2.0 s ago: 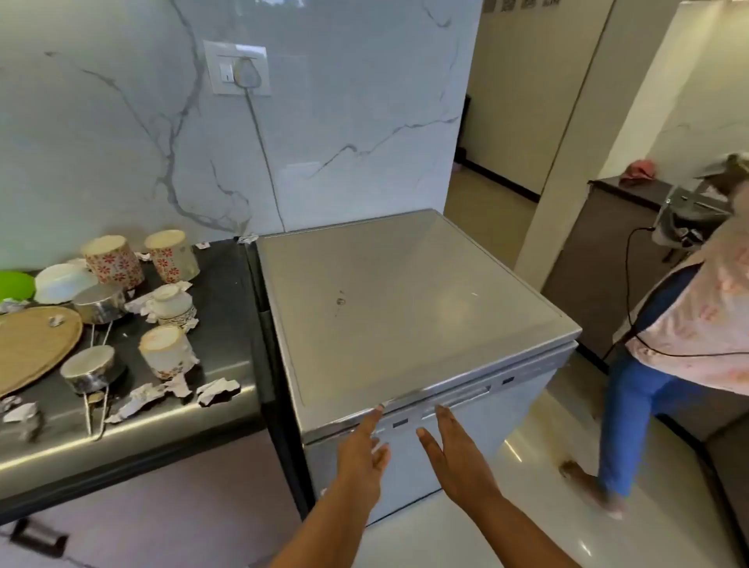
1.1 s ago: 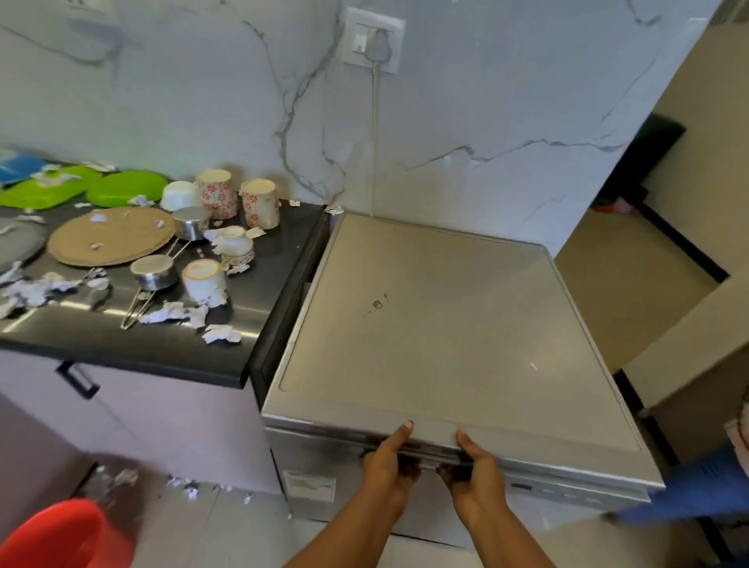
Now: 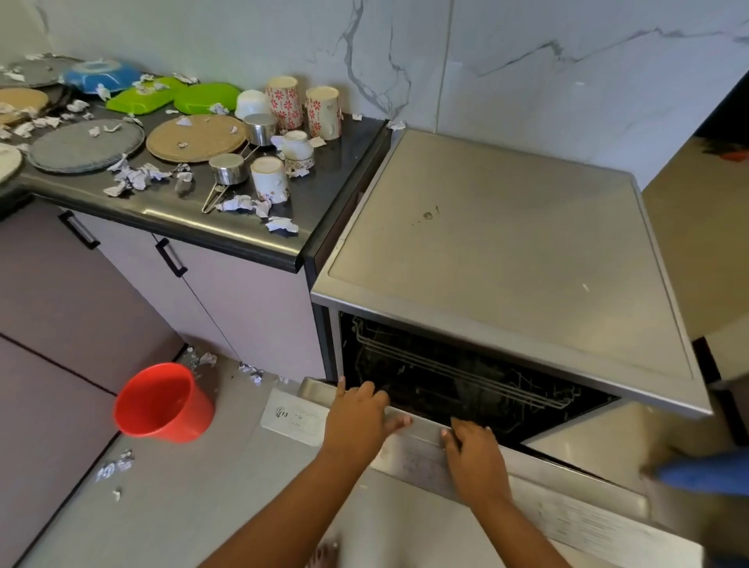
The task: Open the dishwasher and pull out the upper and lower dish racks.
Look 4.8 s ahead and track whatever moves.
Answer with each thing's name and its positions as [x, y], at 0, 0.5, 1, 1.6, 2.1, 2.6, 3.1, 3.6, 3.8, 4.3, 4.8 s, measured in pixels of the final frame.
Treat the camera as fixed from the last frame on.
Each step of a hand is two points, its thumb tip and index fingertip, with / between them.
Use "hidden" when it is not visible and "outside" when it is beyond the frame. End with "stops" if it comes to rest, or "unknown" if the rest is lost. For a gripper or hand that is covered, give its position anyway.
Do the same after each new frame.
stainless steel dishwasher door: [462, 480] [419, 512] [404, 531] [397, 543] [398, 535] [401, 533] stops
left hand: [407, 416]/[385, 397] [361, 527]/[340, 506] outside/[328, 564] outside outside outside [377, 499]/[374, 494] [429, 405]/[435, 379] [421, 412]/[427, 389] [415, 409]/[418, 408] [410, 422]/[416, 422]
right hand: [448, 427]/[452, 417] [409, 526]/[424, 529] outside/[407, 564] outside outside outside [404, 488]/[406, 481] [436, 393]/[437, 383] [434, 404]/[437, 389] [437, 421]/[429, 413] [426, 427]/[423, 427]

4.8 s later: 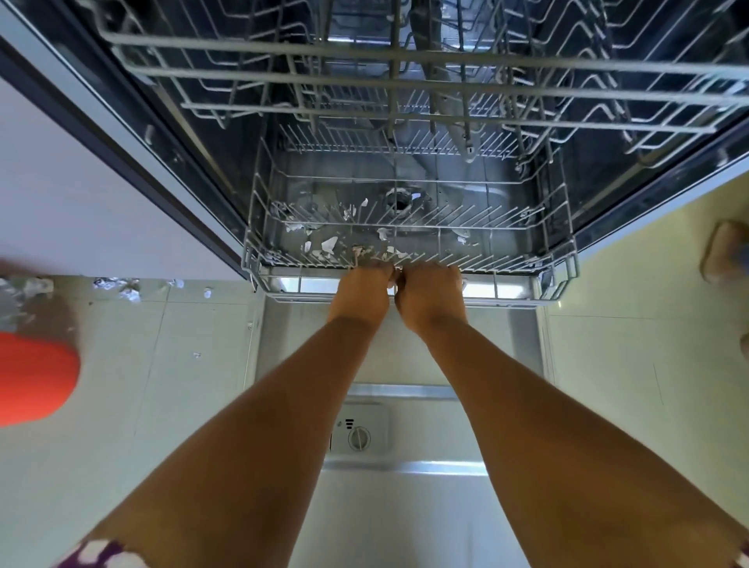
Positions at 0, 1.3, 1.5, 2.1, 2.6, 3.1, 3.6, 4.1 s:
lower wire dish rack: [407, 217] [406, 360] [406, 388] [391, 455] stops
upper wire dish rack: [427, 53] [427, 53] [427, 53] [427, 53] [439, 99] [439, 126] [431, 166] [440, 228]
left hand: [375, 281]/[386, 280] outside outside [383, 383]/[387, 342] [417, 81]/outside [382, 132]/[384, 123] [370, 293]/[382, 285] [379, 513]/[386, 487]
right hand: [407, 281]/[402, 284] outside outside [406, 371]/[423, 365] [430, 46]/[467, 9] [431, 90]/[462, 175] [405, 297]/[450, 339] [433, 479]/[448, 488]

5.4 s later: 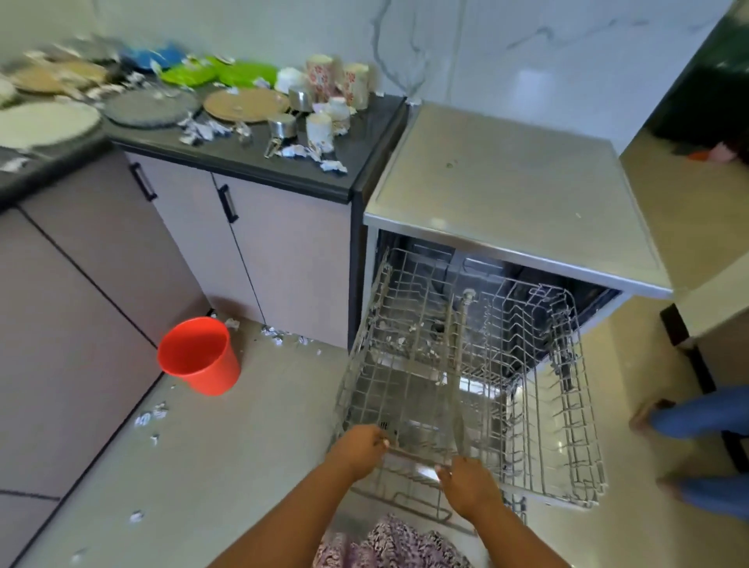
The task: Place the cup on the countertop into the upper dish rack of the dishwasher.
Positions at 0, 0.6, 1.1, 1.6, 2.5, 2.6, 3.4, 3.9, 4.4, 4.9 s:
upper wire dish rack: [468, 375] [418, 269] stops
left hand: [387, 440]/[384, 439] [287, 368]/[292, 362] [158, 357]/[169, 347] [27, 295]/[46, 293] [117, 187]/[119, 183] [133, 170]/[134, 167] [275, 124]/[278, 114] [307, 130]/[323, 115] [306, 131]/[319, 121] [305, 121]/[310, 127]
right hand: [435, 463]/[450, 459] [352, 374]/[367, 354] [267, 338]/[285, 316] [171, 269]/[197, 237] [212, 179]/[233, 158] [246, 182]/[266, 165] [304, 128]/[321, 115] [303, 132]/[332, 114] [301, 126]/[331, 114] [299, 123]/[321, 103]

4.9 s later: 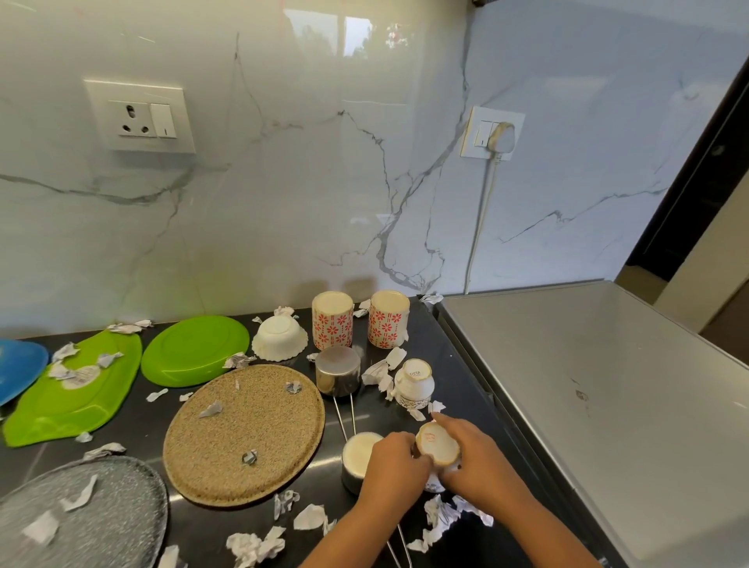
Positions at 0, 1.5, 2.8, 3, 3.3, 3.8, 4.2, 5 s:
white mug with floral rim: [437, 449] [538, 450] outside outside outside outside outside outside
left hand: [424, 450]/[425, 449] [526, 453]/[531, 430] outside outside outside outside outside outside
right hand: [427, 466]/[432, 406] [518, 475]/[536, 431] outside outside outside outside outside outside

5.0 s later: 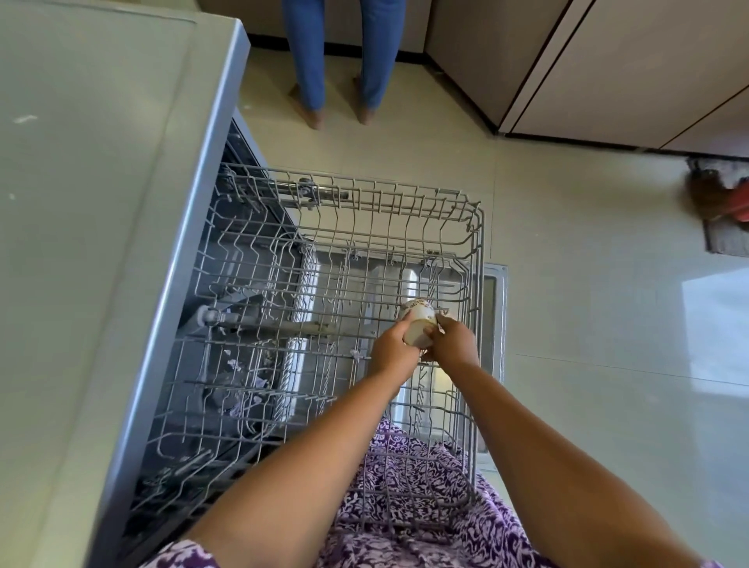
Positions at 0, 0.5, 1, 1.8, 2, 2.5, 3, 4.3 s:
white mug with floral rim: [420, 323] [421, 326] [423, 296] [422, 301] [422, 300] [419, 318] [419, 319] hidden
left hand: [414, 348]/[412, 311] [409, 346]/[414, 312] [410, 313]/[405, 285] [405, 319]/[402, 291] [408, 321]/[401, 293] [416, 338]/[404, 309] [415, 336]/[402, 316] outside
right hand: [434, 332]/[434, 318] [434, 334]/[428, 336] [435, 301]/[431, 309] [434, 314]/[435, 307] [428, 318]/[434, 307] [428, 335]/[429, 338] [427, 335]/[431, 333] outside

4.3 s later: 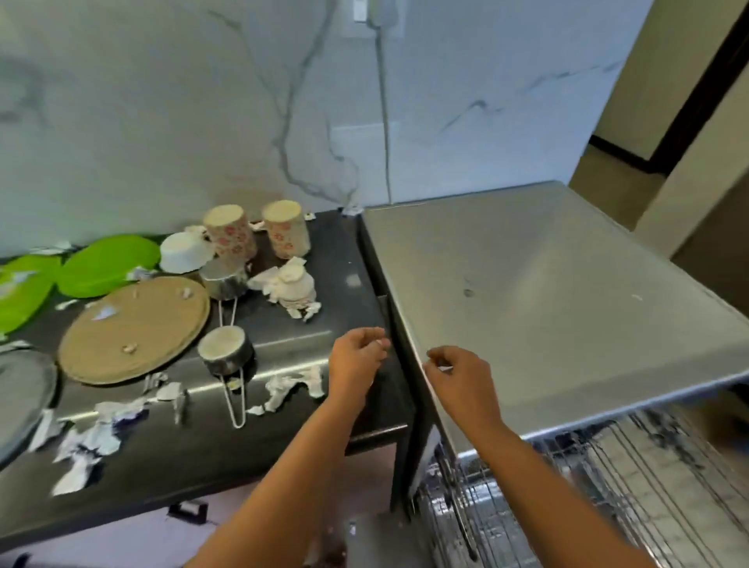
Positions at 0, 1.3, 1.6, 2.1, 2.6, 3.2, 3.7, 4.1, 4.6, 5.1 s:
small white footed teacup: [294, 286] [278, 278] [282, 275] [279, 277] [252, 270] [281, 303] [380, 360] [533, 517] outside [662, 536]
left hand: [380, 346]/[387, 337] [274, 292]/[271, 274] [282, 299]/[282, 277] [286, 304]/[285, 276] [271, 298]/[259, 269] [291, 338]/[291, 296] [389, 403]/[394, 349] outside/[535, 486] outside [636, 548]/[645, 519]
right hand: [426, 359]/[427, 351] [286, 276]/[301, 258] [280, 290]/[301, 264] [275, 293]/[295, 267] [248, 285]/[268, 264] [275, 317]/[301, 298] [373, 376]/[407, 357] [505, 523]/[550, 515] outside [640, 542]/[678, 548]

